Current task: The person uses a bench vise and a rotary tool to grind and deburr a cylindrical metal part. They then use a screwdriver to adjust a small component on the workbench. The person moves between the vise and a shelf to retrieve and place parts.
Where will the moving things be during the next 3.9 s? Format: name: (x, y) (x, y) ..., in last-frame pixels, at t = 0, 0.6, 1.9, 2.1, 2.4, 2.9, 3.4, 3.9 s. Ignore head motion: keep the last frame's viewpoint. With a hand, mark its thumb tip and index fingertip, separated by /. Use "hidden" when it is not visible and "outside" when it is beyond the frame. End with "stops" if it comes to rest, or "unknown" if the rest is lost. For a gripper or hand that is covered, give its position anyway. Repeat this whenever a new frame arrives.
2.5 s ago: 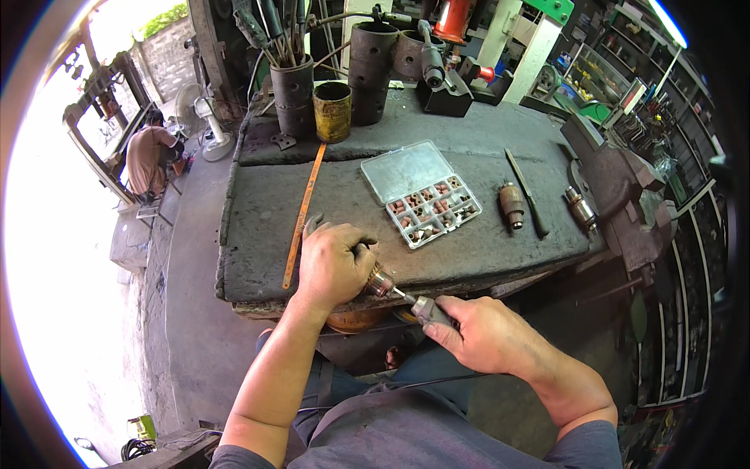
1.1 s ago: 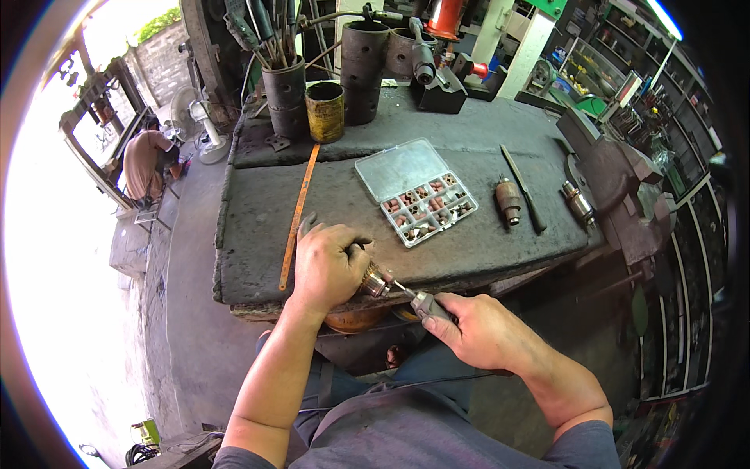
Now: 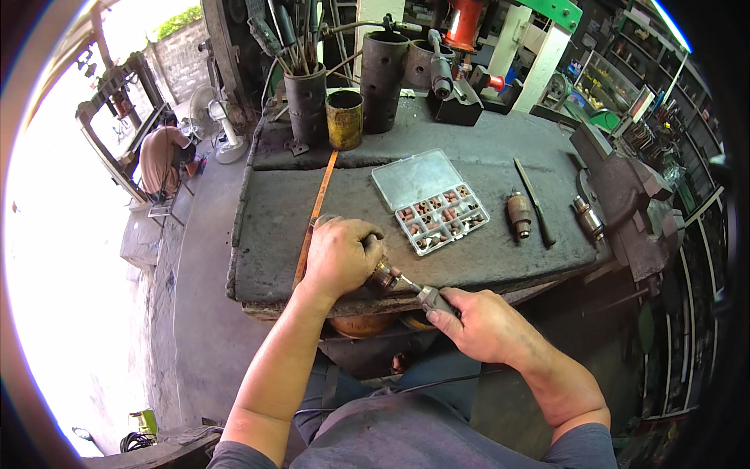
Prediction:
gray corded rotary tool: (438, 303) (437, 307) (438, 303) (439, 301) (437, 304) (437, 305) (433, 308) (429, 315)

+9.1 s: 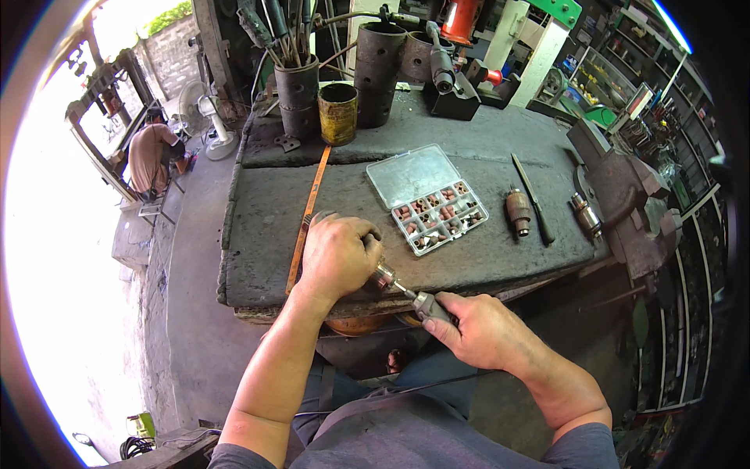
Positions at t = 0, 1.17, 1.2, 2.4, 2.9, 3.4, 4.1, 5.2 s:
left hand: (372, 240)/(373, 239) (361, 246)/(369, 240) (360, 246)/(369, 240) (355, 249)/(364, 239) (360, 250)/(365, 239) (360, 250)/(365, 240) (359, 250)/(364, 240) (365, 236)/(368, 229)

